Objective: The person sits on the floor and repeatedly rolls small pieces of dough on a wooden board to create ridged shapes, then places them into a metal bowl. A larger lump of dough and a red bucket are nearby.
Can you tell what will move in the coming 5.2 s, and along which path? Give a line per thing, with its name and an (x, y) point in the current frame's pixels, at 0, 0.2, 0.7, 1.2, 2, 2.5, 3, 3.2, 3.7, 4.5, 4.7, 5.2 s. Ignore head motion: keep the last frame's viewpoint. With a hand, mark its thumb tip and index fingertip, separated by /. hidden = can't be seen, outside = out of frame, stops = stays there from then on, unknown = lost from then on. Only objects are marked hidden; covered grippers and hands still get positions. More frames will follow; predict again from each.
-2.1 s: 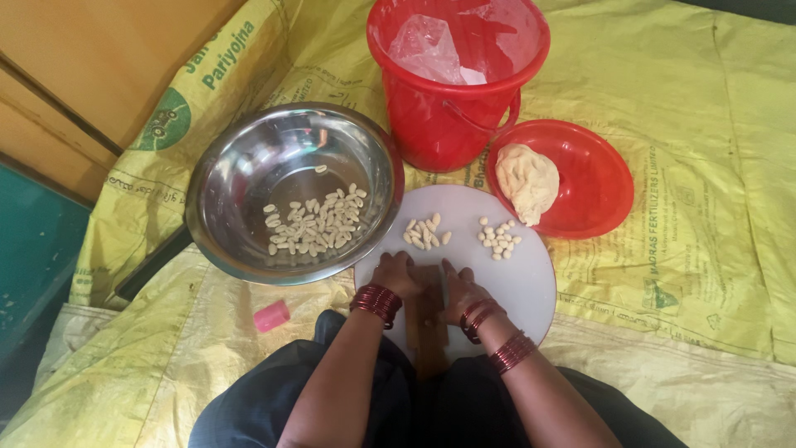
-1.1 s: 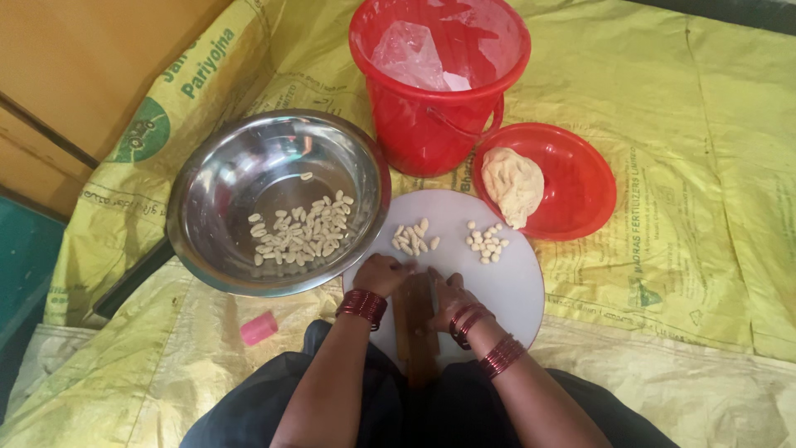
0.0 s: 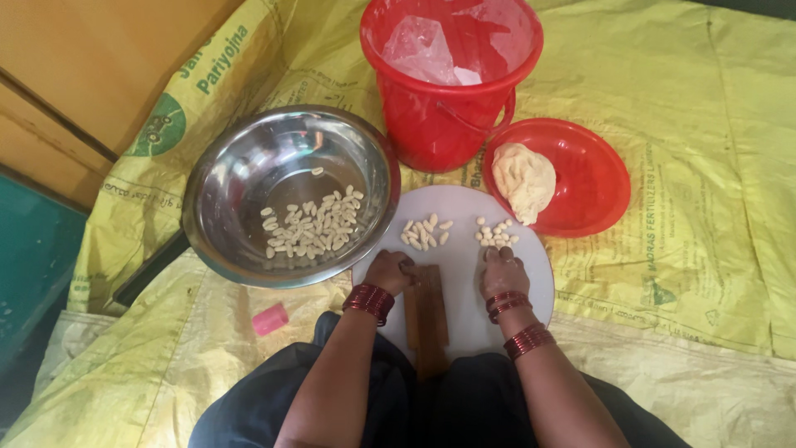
small dough piece: hidden (444, 271) (421, 300) (419, 293) (411, 264) hidden hidden hidden hidden hidden hidden hidden
small dough piece: hidden hidden hidden hidden hidden hidden hidden (423, 291) (419, 296) (414, 267) (416, 262) hidden
left hand: (417, 282)/(410, 267) (414, 281)/(408, 265) (415, 299)/(407, 259) (419, 284)/(410, 260) (417, 265)/(412, 262) (413, 237)/(411, 234) (411, 282)/(402, 265) (407, 275)/(400, 265) (415, 296)/(404, 261) (411, 261)/(403, 264) (417, 266)/(407, 263) (415, 234)/(409, 228)
right hand: (487, 272)/(489, 260) (448, 272)/(443, 263) (431, 325)/(438, 261) (430, 332)/(441, 258) (431, 334)/(441, 260) (441, 293)/(455, 267) (479, 263)/(480, 254) (426, 292)/(420, 279) (427, 325)/(440, 257) (426, 325)/(437, 258) (427, 326)/(433, 257) (430, 313)/(439, 269)

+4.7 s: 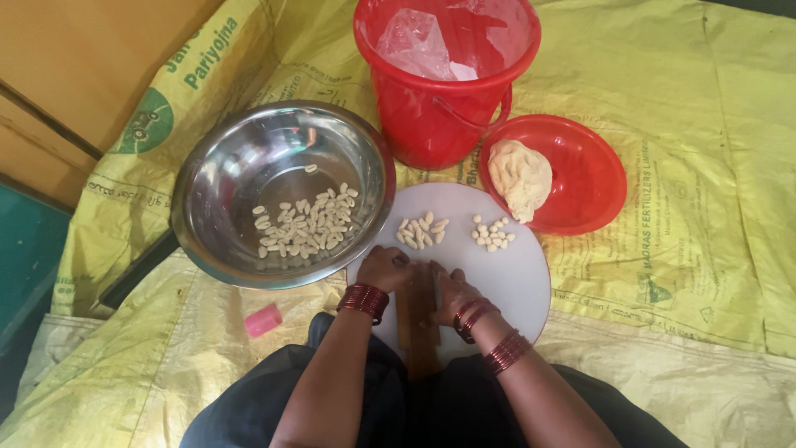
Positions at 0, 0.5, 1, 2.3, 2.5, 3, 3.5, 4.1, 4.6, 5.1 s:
small dough piece: hidden hidden hidden (416, 297) (413, 301) (407, 275) hidden hidden hidden hidden
small dough piece: hidden hidden hidden hidden hidden hidden hidden hidden (450, 267) (424, 291)
left hand: (413, 267)/(402, 263) (411, 234)/(405, 228) (408, 290)/(395, 269) (411, 295)/(399, 266) (403, 276)/(399, 265) (407, 255)/(400, 264) (406, 230)/(399, 222) (409, 292)/(396, 267) (412, 291)/(397, 265) (405, 284)/(399, 262)
right hand: (423, 327)/(429, 258) (426, 314)/(435, 270) (485, 264)/(489, 256) (415, 319)/(434, 259) (417, 320)/(433, 259) (416, 322)/(430, 259) (415, 321)/(431, 258) (495, 260)/(496, 243) (453, 274)/(450, 263) (426, 295)/(424, 277)

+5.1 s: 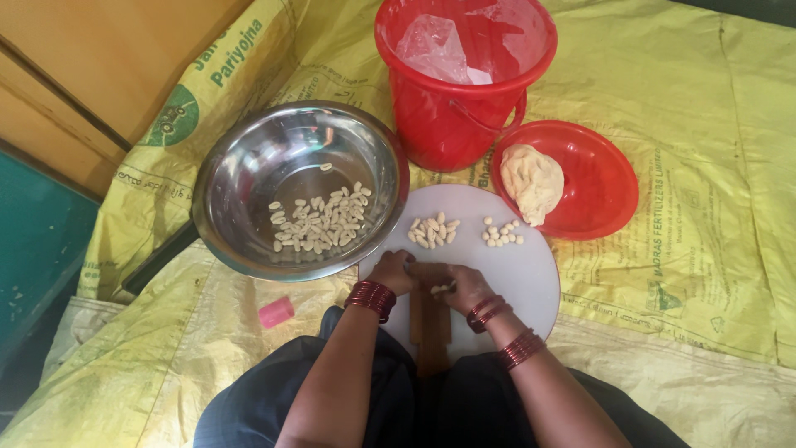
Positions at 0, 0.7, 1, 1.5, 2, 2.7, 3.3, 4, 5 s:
small dough piece: (435, 290) (437, 290) (426, 294) (429, 293) (422, 276) hidden hidden hidden hidden
left hand: (416, 282)/(410, 261) (420, 292)/(412, 261) (427, 298)/(412, 262) (429, 295)/(415, 265) (423, 269)/(410, 267) (415, 236)/(421, 244) (413, 262)/(405, 262) (425, 286)/(404, 261) (421, 264)/(407, 267)
right hand: (438, 293)/(436, 276) (436, 291)/(432, 269) (431, 299)/(449, 294) (435, 312)/(450, 301) (433, 316)/(450, 302) (433, 314)/(450, 298) (440, 285)/(435, 278) (435, 331)/(453, 263) (435, 333)/(447, 263)

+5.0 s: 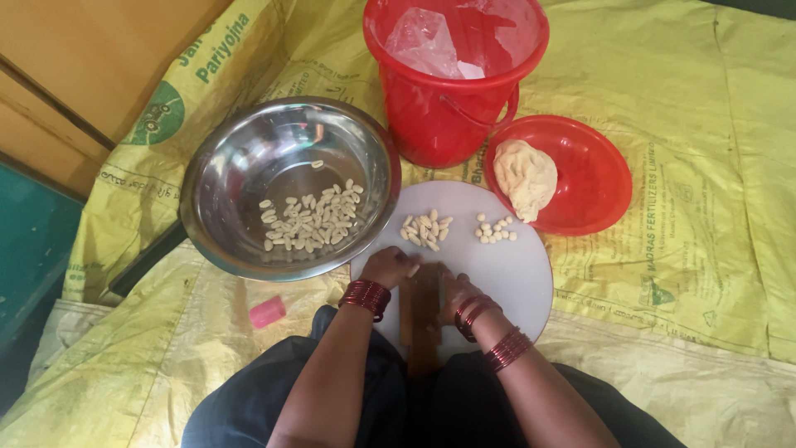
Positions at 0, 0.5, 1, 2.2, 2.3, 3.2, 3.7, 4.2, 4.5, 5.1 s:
small dough piece: hidden hidden hidden hidden hidden (428, 282) (423, 293) (421, 291) (415, 289) (412, 263)
left hand: (416, 262)/(402, 266) (414, 236)/(403, 228) (415, 281)/(400, 263) (418, 281)/(402, 259) (417, 280)/(401, 260) (414, 280)/(401, 261) (412, 272)/(407, 258) (424, 295)/(399, 258) (414, 270)/(400, 260) (415, 265)/(409, 259)
right hand: (430, 331)/(442, 261) (431, 319)/(444, 262) (492, 255)/(479, 229) (450, 273)/(448, 262) (460, 280)/(453, 265) (430, 283)/(427, 259) (442, 295)/(444, 271) (439, 303)/(447, 272) (438, 305)/(445, 275) (436, 309)/(446, 278)

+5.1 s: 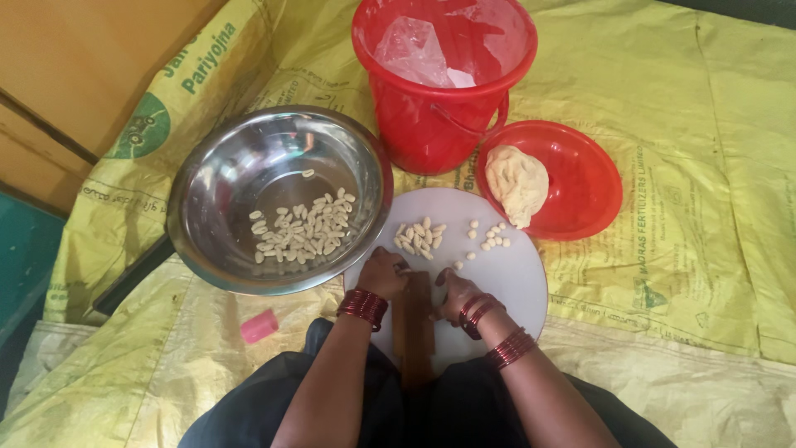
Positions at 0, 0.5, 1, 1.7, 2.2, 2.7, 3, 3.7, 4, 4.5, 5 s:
small dough piece: hidden hidden (415, 297) (416, 300) (406, 280) (402, 258) hidden hidden hidden hidden hidden
small dough piece: (459, 265) (459, 265) (459, 265) (459, 265) (459, 265) (459, 265) (445, 277) (411, 305) (410, 291) hidden hidden
left hand: (408, 273)/(402, 267) (407, 240)/(404, 235) (403, 275)/(394, 265) (417, 300)/(399, 269) (399, 269)/(395, 268) (408, 261)/(399, 256) (413, 235)/(406, 228) (399, 279)/(390, 266) (411, 294)/(391, 268) (411, 295)/(415, 281) (407, 292)/(395, 268)
right hand: (431, 317)/(440, 285) (432, 317)/(441, 294) (414, 298)/(414, 290) (426, 327)/(438, 278) (425, 328)/(433, 280) (425, 327)/(435, 285) (452, 275)/(449, 256) (415, 310)/(416, 290) (427, 331)/(440, 286) stops

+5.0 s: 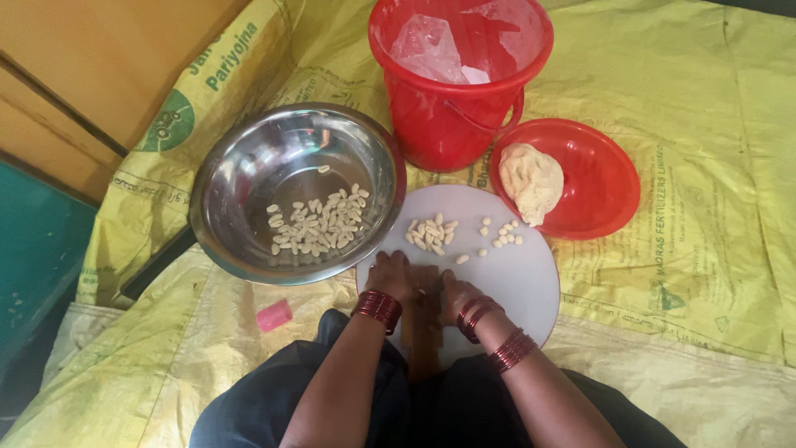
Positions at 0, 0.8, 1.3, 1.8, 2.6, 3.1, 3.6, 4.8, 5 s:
small dough piece: hidden hidden hidden hidden (420, 297) (418, 290) (417, 284) (424, 254) (424, 254)
left hand: (415, 287)/(404, 263) (417, 271)/(407, 266) (420, 228)/(430, 229) (419, 253)/(410, 259) (408, 272)/(410, 261) (419, 289)/(402, 260) (415, 277)/(400, 270) (412, 261)/(411, 262) (412, 268)/(412, 264)
right hand: (433, 327)/(446, 278) (432, 327)/(446, 284) (431, 329)/(444, 287) (490, 259)/(481, 245) (421, 298)/(419, 285) (433, 327)/(446, 275) (432, 328)/(444, 279) (492, 255)/(495, 250) (473, 258)/(473, 253)

